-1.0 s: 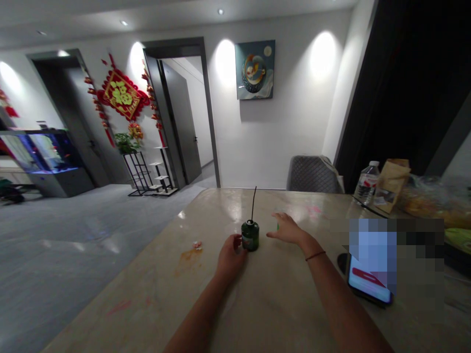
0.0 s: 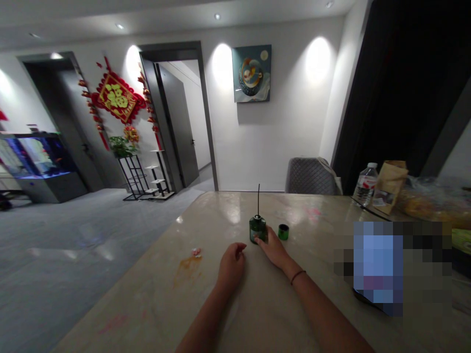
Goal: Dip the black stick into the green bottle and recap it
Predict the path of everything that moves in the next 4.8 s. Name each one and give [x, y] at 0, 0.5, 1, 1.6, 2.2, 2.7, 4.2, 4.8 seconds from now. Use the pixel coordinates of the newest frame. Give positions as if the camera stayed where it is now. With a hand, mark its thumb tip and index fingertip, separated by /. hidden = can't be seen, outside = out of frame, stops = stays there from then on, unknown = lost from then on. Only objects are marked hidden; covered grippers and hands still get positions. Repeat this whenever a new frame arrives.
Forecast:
thin black stick: [258, 202] [259, 199] [259, 199] [259, 199] [259, 199] [250, 200] [298, 266] [298, 268]
left hand: [241, 256]/[246, 248] [242, 256]/[247, 247] [244, 251]/[246, 241] [237, 258]/[252, 237] [244, 252]/[240, 262] stops
right hand: [257, 238]/[260, 226] [260, 234]/[263, 224] [263, 241]/[271, 221] [288, 252]/[268, 234] [257, 212]/[261, 204] [255, 212]/[255, 212] [298, 248]/[292, 252] [283, 236]/[279, 224]

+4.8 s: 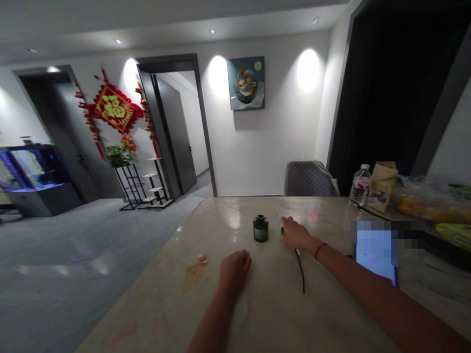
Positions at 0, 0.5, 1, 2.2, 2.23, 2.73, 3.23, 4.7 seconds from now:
green glass bottle: [261, 229] [261, 229] [261, 229] [262, 256] stops
shiny green cap: [283, 232] [260, 206] [262, 213] [263, 237] stops
left hand: [248, 254]/[247, 266] [246, 259]/[247, 268] [247, 259]/[247, 267] [271, 272]/[261, 255] [271, 272]/[261, 255] [271, 272]/[261, 252] stops
right hand: [286, 237]/[282, 226] [258, 208]/[264, 201] [258, 218]/[261, 209] [258, 251]/[262, 242] [258, 250]/[262, 242] [278, 232]/[269, 241] [283, 222]/[276, 231] [262, 258]/[262, 239]

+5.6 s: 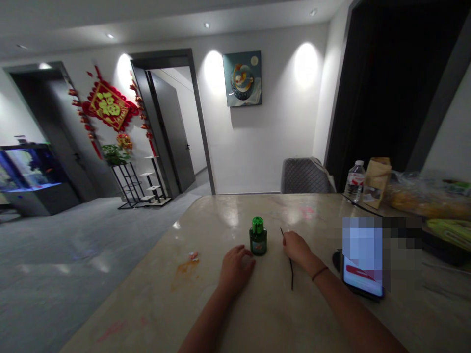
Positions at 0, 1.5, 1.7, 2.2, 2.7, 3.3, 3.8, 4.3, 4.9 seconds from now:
green glass bottle: [258, 242] [258, 242] [258, 242] [258, 242] [258, 242] [258, 237] [251, 239] [247, 247] [246, 247]
shiny green cap: [258, 225] [258, 225] [258, 225] [258, 225] [258, 225] [258, 220] [254, 214] [252, 222] [252, 223]
left hand: [253, 262]/[253, 257] [253, 256]/[245, 268] [255, 250]/[240, 263] [238, 239]/[238, 273] [240, 239]/[248, 254] [242, 243]/[247, 249] [237, 238]/[250, 240] [238, 241]/[251, 245] [237, 241]/[250, 246]
right hand: [288, 244]/[283, 244] [273, 258]/[280, 265] [267, 255]/[280, 267] [290, 231]/[301, 262] [264, 224]/[267, 219] [253, 225]/[257, 222] [246, 220]/[250, 218] [243, 230]/[247, 227] [245, 221]/[249, 219]

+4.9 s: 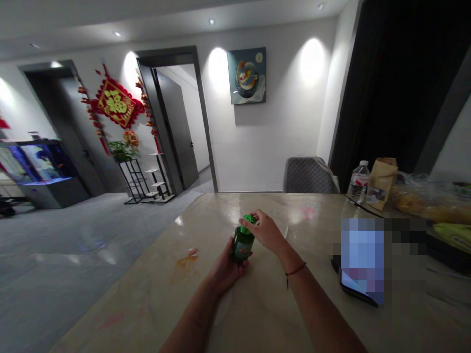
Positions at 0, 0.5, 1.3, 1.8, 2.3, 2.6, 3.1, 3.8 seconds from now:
shiny green cap: [249, 222] [254, 225] [251, 226] [255, 228] stops
right hand: [242, 220]/[247, 218] [249, 225]/[248, 220] [245, 235]/[249, 208] [248, 237]/[253, 213] [251, 232]/[255, 219] [252, 235]/[255, 216] [253, 226]/[255, 214] [257, 233]/[255, 218]

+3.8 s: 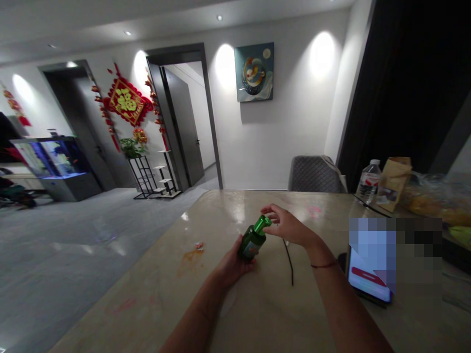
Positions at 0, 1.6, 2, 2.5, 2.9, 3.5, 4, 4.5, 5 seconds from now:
green glass bottle: hidden [250, 244] [250, 243] [250, 243] [249, 242] [249, 243] [249, 240] [252, 231] [263, 230]
shiny green cap: [262, 224] [260, 224] [260, 223] [280, 210] [298, 223] [302, 235] stops
right hand: [263, 229]/[261, 214] [262, 221]/[262, 211] [263, 224]/[261, 212] [277, 217]/[280, 206] [300, 226]/[303, 220] [283, 221]/[291, 210] [252, 245]/[252, 222] [251, 233]/[256, 209] [262, 232]/[266, 213]

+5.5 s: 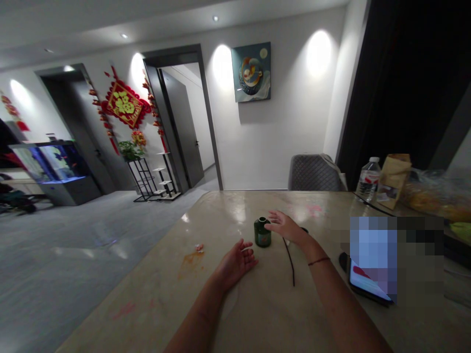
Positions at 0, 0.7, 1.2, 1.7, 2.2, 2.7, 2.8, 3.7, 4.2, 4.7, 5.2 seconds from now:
thin black stick: [289, 256] [274, 235] [278, 236] [275, 221] [278, 196] [287, 196] [287, 197] [272, 205] stops
short white stick: [290, 238] [290, 238] [290, 238] [290, 238] [290, 238] [290, 238] [290, 238] [290, 238] [287, 230] [285, 222] [273, 209]
right hand: [268, 225]/[269, 212] [280, 238]/[275, 240] [276, 234]/[277, 224] [274, 218]/[275, 214] [282, 202]/[281, 200] [284, 197]/[284, 199] [285, 196]/[284, 198] [279, 224]/[277, 226] [289, 232]/[284, 235] [284, 228]/[283, 223] [277, 202]/[276, 198]

